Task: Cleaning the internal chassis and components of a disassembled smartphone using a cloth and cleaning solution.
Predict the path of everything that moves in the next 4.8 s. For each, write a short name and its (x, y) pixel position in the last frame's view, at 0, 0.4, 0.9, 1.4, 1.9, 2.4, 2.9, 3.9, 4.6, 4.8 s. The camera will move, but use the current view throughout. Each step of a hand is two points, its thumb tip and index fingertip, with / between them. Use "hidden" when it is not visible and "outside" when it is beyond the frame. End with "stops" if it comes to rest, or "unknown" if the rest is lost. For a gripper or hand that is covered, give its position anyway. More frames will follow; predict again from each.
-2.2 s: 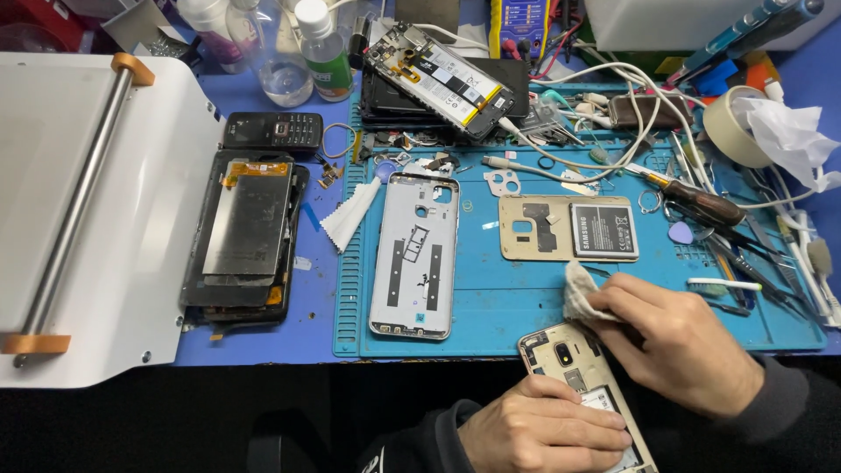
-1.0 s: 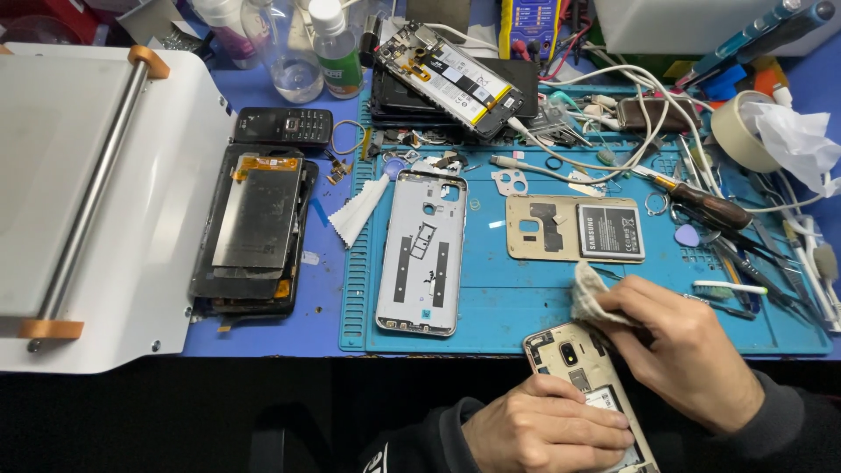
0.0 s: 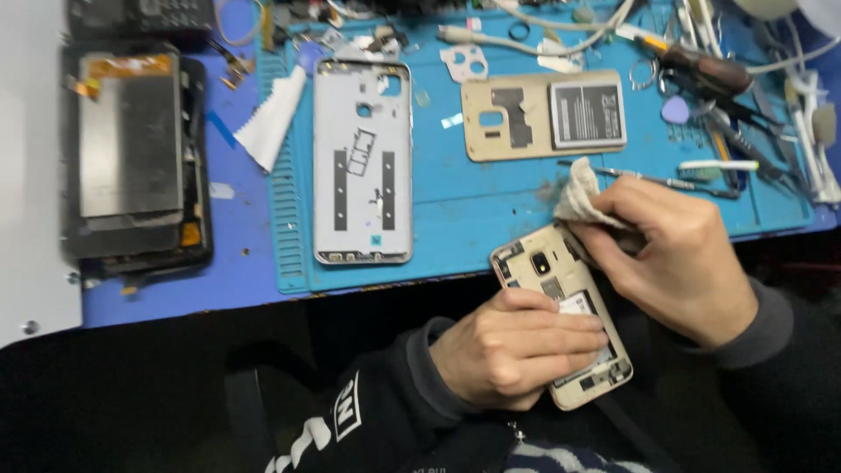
gold smartphone chassis: (562, 317) (558, 317) (557, 319) (521, 313) (522, 314) (523, 313) (525, 312) (529, 311) stops
dirty off-white cleaning cloth: (581, 197) (551, 203) (557, 202) (508, 208) (536, 210) (496, 207) (522, 207) (541, 205) (657, 230) (598, 258)
left hand: (559, 356)/(598, 351) (560, 357)/(593, 351) (543, 363)/(570, 361) (514, 351)/(491, 362) (515, 352)/(488, 363) (515, 355)/(491, 364) (520, 352)/(498, 361) (527, 350)/(505, 357) (532, 341)/(515, 359) (534, 342)/(516, 358)
right hand: (576, 226)/(587, 211) (574, 226)/(560, 208) (581, 228)/(572, 207) (533, 231)/(523, 217) (553, 236)/(546, 217) (521, 235)/(513, 217) (551, 237)/(535, 214) (562, 239)/(557, 216) (663, 260)/(643, 232) (642, 288)/(612, 257)

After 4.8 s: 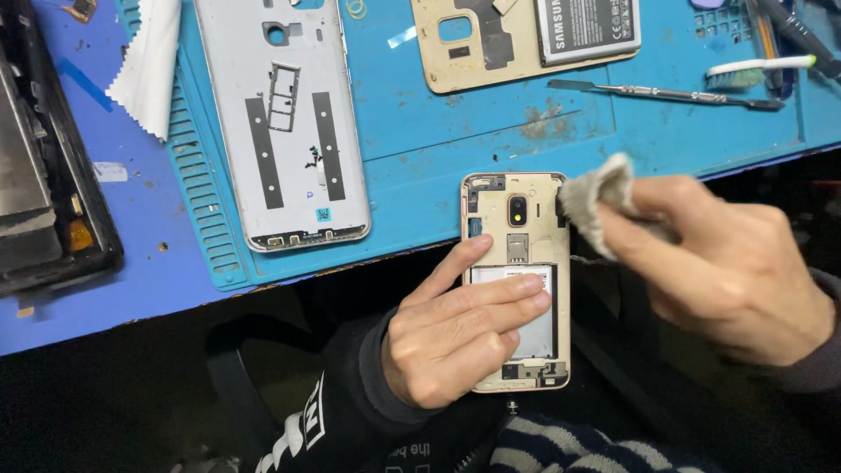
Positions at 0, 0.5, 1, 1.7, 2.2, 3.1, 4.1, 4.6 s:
gold smartphone chassis: (516, 282) (516, 277) (516, 279) (517, 286) (492, 250) (488, 241) (490, 236) (529, 223)
dirty off-white cleaning cloth: (595, 204) (523, 180) (542, 183) (600, 266) (643, 214) (477, 159) (698, 216) (648, 314)
left hand: (515, 320)/(494, 339) (515, 320)/(501, 334) (513, 323)/(501, 336) (516, 330)/(502, 342) (510, 304)/(489, 327) (489, 301)/(478, 309) (504, 302)/(516, 276) (557, 251)/(568, 215)
right hand: (645, 238)/(614, 203) (573, 236)/(540, 184) (611, 249)/(546, 201) (633, 302)/(595, 262) (643, 238)/(648, 209) (525, 212)/(508, 188) (684, 232)/(724, 176) (671, 337)/(663, 321)

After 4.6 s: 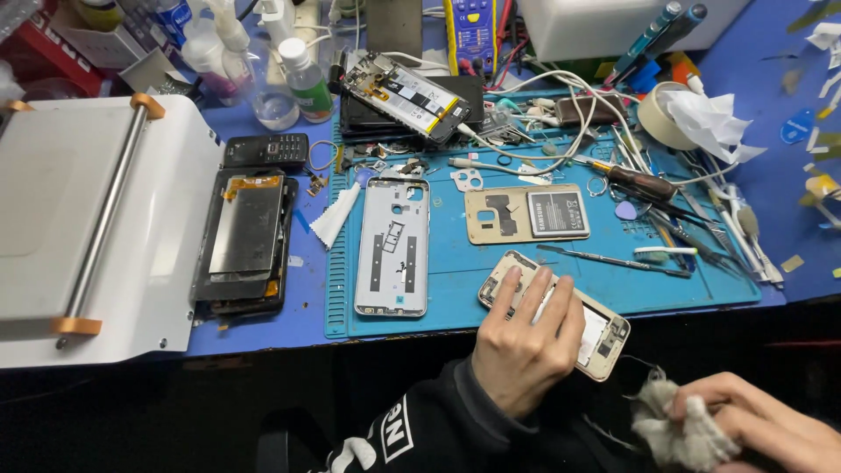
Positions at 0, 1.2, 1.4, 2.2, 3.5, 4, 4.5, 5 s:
gold smartphone chassis: (553, 315) (547, 294) stops
dirty off-white cleaning cloth: (681, 427) (534, 388) (505, 382) (468, 365) (345, 318) (331, 168) (365, 128) (366, 131)
left hand: (566, 314)/(568, 293) (520, 422)/(529, 351) (463, 378)/(472, 359) (427, 368)/(434, 342) (337, 222)/(374, 224) (350, 86)/(369, 68) (364, 64)/(371, 43) (378, 41)/(376, 47)
right hand: (710, 453)/(694, 432) (571, 415)/(554, 390) (518, 365)/(491, 336) (477, 114)/(486, 97) (502, 114)/(510, 104) (498, 120)/(506, 109) (499, 124)/(505, 111) (502, 125)/(502, 111)

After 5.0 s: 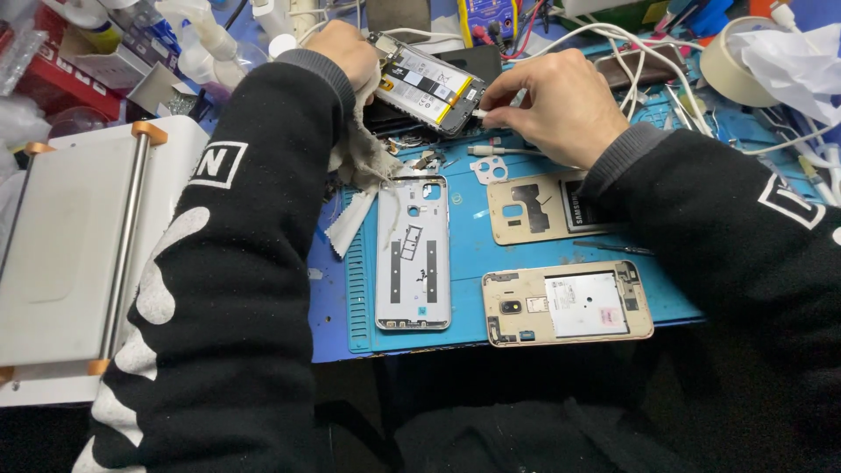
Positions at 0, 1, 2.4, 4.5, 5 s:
dirty off-white cleaning cloth: (364, 142) (368, 161) (377, 184) (350, 441) (332, 456)
clear spray bottle: (226, 63) (226, 63) (226, 63) (262, 93) (305, 362)
left hand: (362, 52)/(363, 58) (364, 52)/(355, 46) (366, 54)/(359, 46) (323, 443)/(327, 417) (306, 428)/(310, 406)
right hand: (490, 119)/(489, 104) (488, 117)/(493, 105) (484, 125)/(497, 95) (209, 53)/(233, 40) (278, 375)/(162, 292)

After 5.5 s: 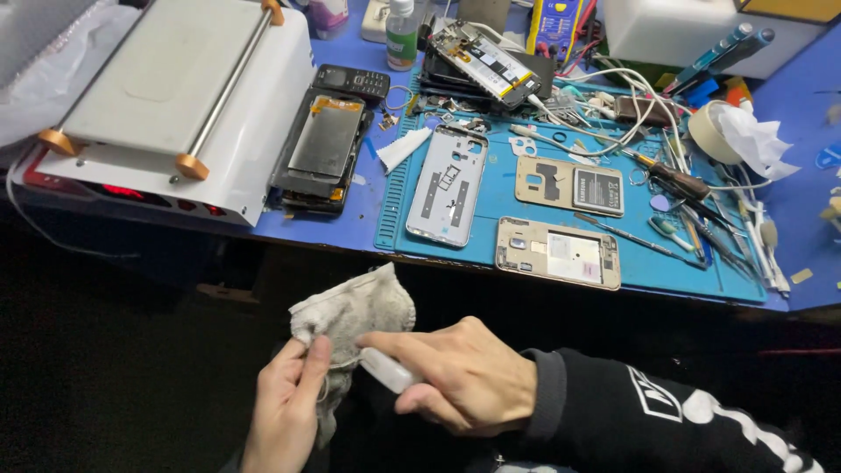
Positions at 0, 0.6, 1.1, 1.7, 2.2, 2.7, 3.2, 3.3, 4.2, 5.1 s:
dirty off-white cleaning cloth: (352, 322) (313, 340) (310, 342) (316, 350) (335, 354) (335, 351) (371, 330) (478, 311) (610, 342) (650, 330)
clear spray bottle: (392, 374) (367, 365) (358, 367) (449, 243) (381, 96) (346, 23) (353, 18) stops
left hand: (323, 344)/(347, 337) (278, 346)/(306, 357) (277, 347)/(305, 362) (283, 344)/(313, 332) (305, 349)/(326, 335) (306, 350)/(324, 336) (350, 333)/(371, 313) (452, 324)/(480, 306) (597, 326)/(604, 323) (597, 356)/(612, 328)
right hand: (394, 409)/(372, 338) (364, 378)/(356, 339) (359, 388)/(365, 354) (437, 181)/(405, 160) unknown

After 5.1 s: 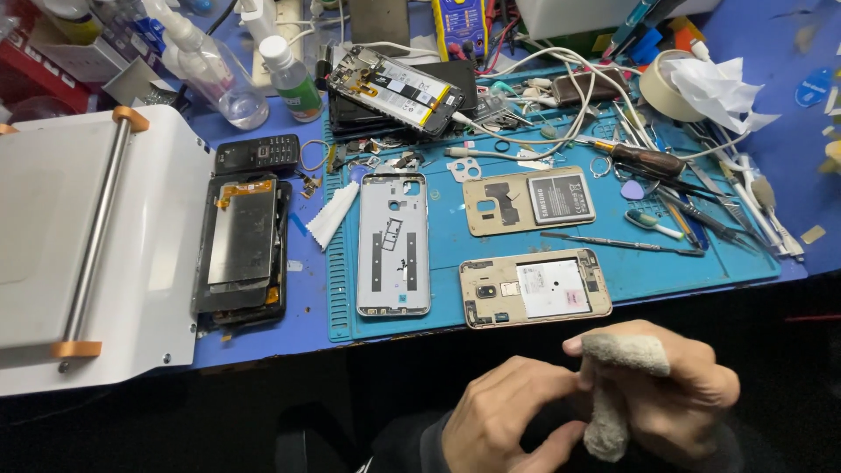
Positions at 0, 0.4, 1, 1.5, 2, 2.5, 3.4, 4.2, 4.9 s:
gold smartphone chassis: (535, 288) (535, 288) (535, 288) (528, 297) (519, 314) (530, 309) (519, 310) (521, 312) (525, 305)
dirty off-white cleaning cloth: (618, 374) (704, 316) (696, 285) (619, 285) (605, 284) (575, 285) (524, 282) (529, 280) (543, 282)
left hand: (566, 425)/(572, 392) (539, 377)/(551, 351) (527, 364)/(541, 341) (574, 334)/(536, 260) (535, 308)/(548, 275) (526, 342)/(531, 320) (524, 346)/(531, 329) (523, 345)/(530, 328) (525, 338)/(530, 323)
right hand: (611, 353)/(595, 341) (694, 292)/(671, 280) (681, 289)/(680, 284) (653, 296)/(618, 276) (638, 305)/(600, 274) (610, 316)/(578, 292) (568, 320)/(528, 287) (580, 315)/(539, 288) (576, 307)/(534, 284)

